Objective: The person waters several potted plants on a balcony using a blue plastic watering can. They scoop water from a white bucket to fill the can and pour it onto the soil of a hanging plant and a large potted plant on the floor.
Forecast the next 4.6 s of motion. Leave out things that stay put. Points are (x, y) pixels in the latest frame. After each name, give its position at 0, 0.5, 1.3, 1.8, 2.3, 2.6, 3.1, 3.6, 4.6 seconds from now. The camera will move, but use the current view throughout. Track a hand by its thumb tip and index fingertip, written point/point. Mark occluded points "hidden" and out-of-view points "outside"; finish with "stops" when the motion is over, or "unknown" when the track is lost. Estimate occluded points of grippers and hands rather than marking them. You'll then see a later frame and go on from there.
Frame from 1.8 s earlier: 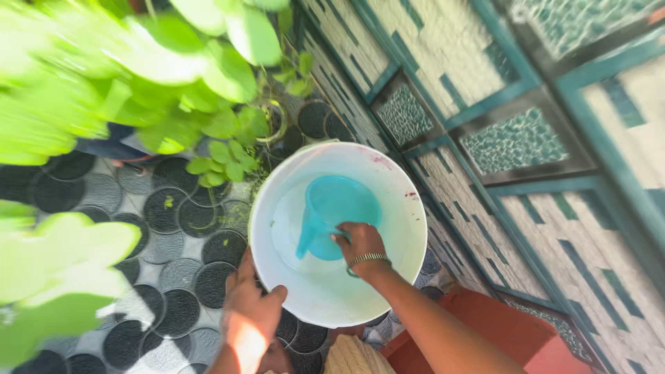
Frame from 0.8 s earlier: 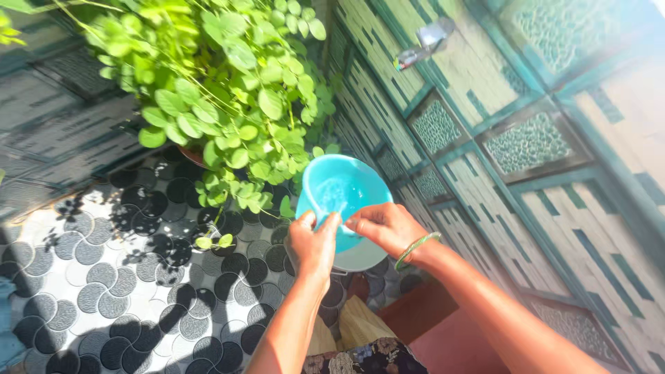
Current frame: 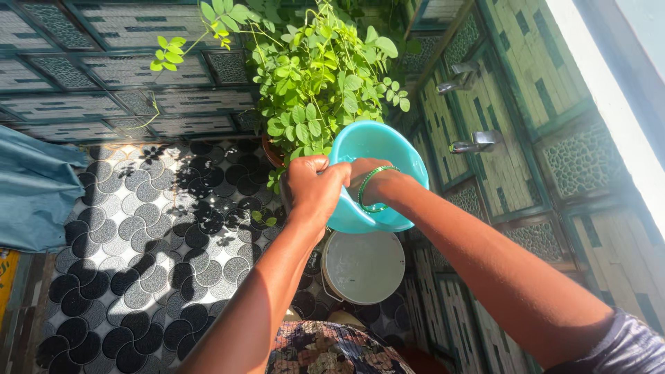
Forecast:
blue plastic mug: (376, 177) (317, 147) (345, 136) (286, 150) (274, 150) (281, 142) (209, 152) (234, 140) (304, 110)
left hand: (343, 175)/(331, 188) (284, 151)/(277, 160) (318, 131)/(295, 143) (255, 145)/(242, 155) (240, 146)/(227, 157) (239, 144)/(227, 154) (180, 154)/(173, 167) (204, 139)/(192, 153) (279, 106)/(265, 117)
right hand: (348, 192)/(356, 190) (367, 89)/(391, 112) (331, 167)/(334, 164) (336, 105)/(356, 125) (294, 104)/(302, 124) (263, 183)/(281, 183) (273, 99)/(290, 118) (233, 114)/(244, 127) (368, 35)/(371, 54)

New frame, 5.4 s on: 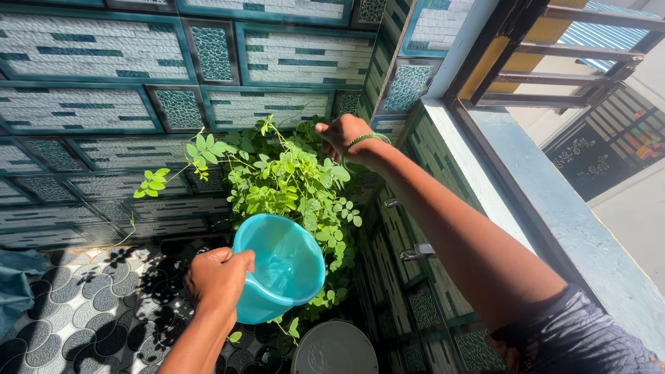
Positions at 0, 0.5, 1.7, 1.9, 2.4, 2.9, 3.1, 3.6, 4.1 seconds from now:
blue plastic mug: (275, 267) (285, 256) (164, 278) (164, 274) (173, 266) (192, 258) (229, 249) (255, 251) (207, 265)
left hand: (249, 266)/(239, 279) (250, 256)/(238, 269) (127, 291)/(119, 303) (128, 286)/(117, 300) (139, 278)/(128, 291) (165, 266)/(155, 279) (201, 255)/(195, 265) (222, 253)/(210, 262) (175, 272)/(158, 285)
right hand: (315, 133)/(327, 151) (261, 260)/(269, 260) (262, 267)/(257, 258) (294, 241)/(290, 236) (314, 219)/(307, 204) (296, 195)/(282, 179) (250, 216)/(249, 209) (246, 230)/(267, 233) (310, 129)/(325, 149)

